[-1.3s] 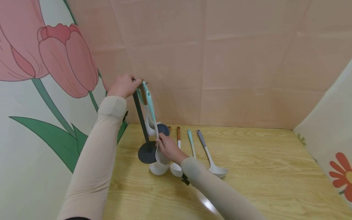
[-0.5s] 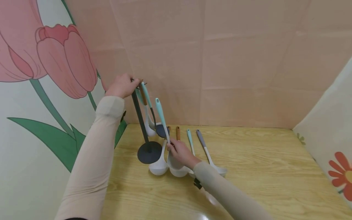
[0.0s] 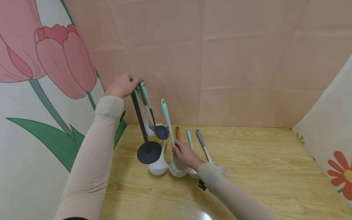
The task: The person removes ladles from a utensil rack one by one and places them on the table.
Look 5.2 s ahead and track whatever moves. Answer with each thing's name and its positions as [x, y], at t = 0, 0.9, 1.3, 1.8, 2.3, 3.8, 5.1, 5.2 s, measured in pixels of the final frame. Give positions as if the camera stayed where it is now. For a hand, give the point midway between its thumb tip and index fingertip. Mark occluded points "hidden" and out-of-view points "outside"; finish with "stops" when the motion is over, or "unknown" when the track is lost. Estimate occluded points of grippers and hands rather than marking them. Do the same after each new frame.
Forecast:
white ladle with teal handle: [172, 137] [165, 142] [172, 142] [190, 135] [191, 136] [214, 138] [223, 149] [223, 150]
right hand: [178, 147] [184, 149] [188, 149] [195, 144] [202, 143] [221, 145] [231, 158] [231, 159]

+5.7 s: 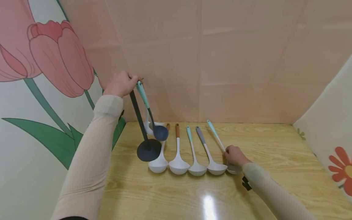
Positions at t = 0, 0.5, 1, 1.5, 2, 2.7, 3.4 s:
white ladle with teal handle: [223, 147] [220, 151] [219, 151] stops
right hand: [232, 155] [231, 156] [231, 155] [222, 148] [206, 145] [185, 140] [169, 137]

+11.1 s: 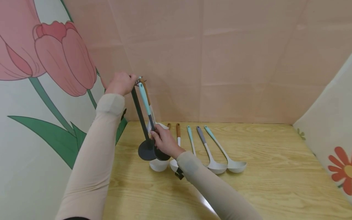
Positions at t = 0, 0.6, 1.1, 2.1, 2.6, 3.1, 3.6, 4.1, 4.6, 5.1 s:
dark ladle with teal handle: [152, 122] [152, 122] [152, 122] [158, 122] [163, 126] [179, 129] [200, 130] [220, 128] [235, 126] [245, 128]
right hand: [157, 133] [158, 133] [159, 133] [163, 132] [168, 135] [183, 138] [202, 138] [223, 135] [238, 133] [249, 134]

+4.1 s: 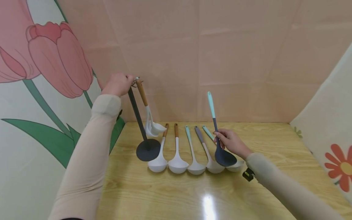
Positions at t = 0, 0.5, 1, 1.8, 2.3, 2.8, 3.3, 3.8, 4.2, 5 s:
dark ladle with teal handle: [216, 128] [231, 127] [241, 128] [234, 139] [233, 142] [233, 143] [233, 145] stops
right hand: [220, 135] [236, 132] [247, 133] [243, 145] [242, 147] [243, 148] [243, 148] [239, 144] [231, 142] [197, 141]

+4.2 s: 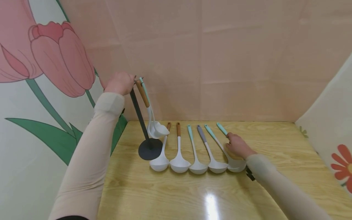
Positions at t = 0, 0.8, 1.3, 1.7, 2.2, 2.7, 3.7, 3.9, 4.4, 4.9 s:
white ladle with wooden handle: [149, 109] [149, 109] [149, 109] [149, 109] [149, 109] [149, 109] [149, 114] [149, 114] [148, 117] hidden
white ladle with teal handle: [152, 108] [152, 108] [152, 108] [152, 108] [152, 108] [157, 104] [141, 84] stops
right hand: [233, 141] [199, 141] [170, 135] [159, 133] [159, 132] [163, 122] [155, 127] stops

